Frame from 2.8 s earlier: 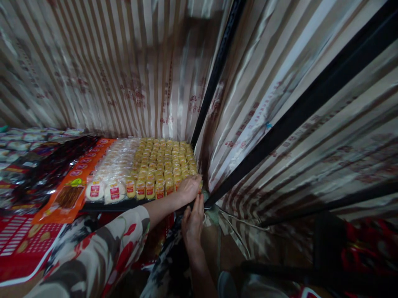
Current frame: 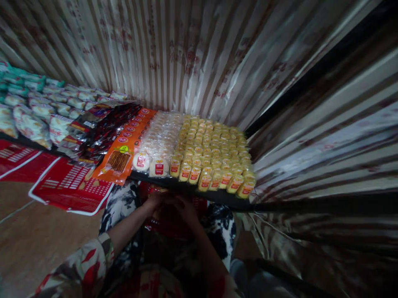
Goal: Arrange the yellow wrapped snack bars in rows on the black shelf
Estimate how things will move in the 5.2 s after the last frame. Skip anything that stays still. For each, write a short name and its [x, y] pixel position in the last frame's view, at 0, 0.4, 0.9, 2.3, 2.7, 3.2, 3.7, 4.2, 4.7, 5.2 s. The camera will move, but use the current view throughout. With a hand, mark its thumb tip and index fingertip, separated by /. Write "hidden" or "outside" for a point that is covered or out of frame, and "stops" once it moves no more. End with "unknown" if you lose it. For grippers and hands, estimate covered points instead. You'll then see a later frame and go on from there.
yellow wrapped snack bar: hidden [178, 206] [202, 204] [229, 183] stops
left hand: [171, 194]/[170, 198] [177, 203]/[176, 202] [198, 205]/[201, 192] [225, 199]/[231, 191] [220, 200]/[228, 190] [202, 200]/[210, 189] [201, 200]/[208, 188] [208, 202]/[216, 191] stops
right hand: [177, 204]/[174, 197] [186, 208]/[182, 205] [210, 217]/[213, 206] [220, 203]/[229, 190] [220, 203]/[229, 190] [223, 203]/[226, 188] [224, 203]/[227, 188] [226, 202]/[227, 189] [234, 205]/[246, 193] [237, 200]/[239, 187]

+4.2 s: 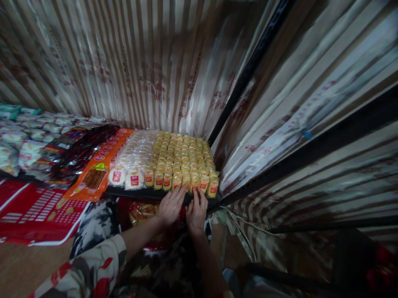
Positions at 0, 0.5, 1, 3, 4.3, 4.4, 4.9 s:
right hand: [194, 201]/[194, 188] [201, 202]/[208, 189] [204, 198]/[204, 185] [154, 207]/[152, 202] [153, 207]/[154, 204] [154, 209]/[153, 206] [158, 213]/[158, 212]

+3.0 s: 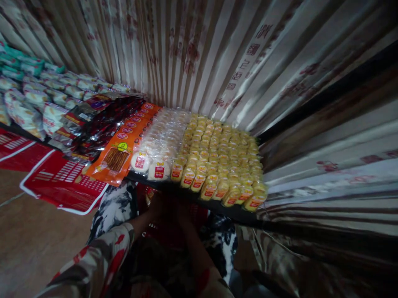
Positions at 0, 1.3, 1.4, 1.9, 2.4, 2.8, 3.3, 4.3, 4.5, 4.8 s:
yellow wrapped snack bar: hidden hidden hidden [176, 210] [196, 222] [206, 229] [216, 230] [225, 205] [223, 199] [224, 198]
right hand: [174, 201]/[172, 194] [172, 200]/[174, 196] [173, 202]/[172, 198] [181, 213]/[179, 210] [203, 233]/[209, 215] [226, 241]/[223, 224] [233, 241]/[233, 226] [229, 217]/[229, 203] [227, 213]/[228, 202] [229, 215]/[228, 204]

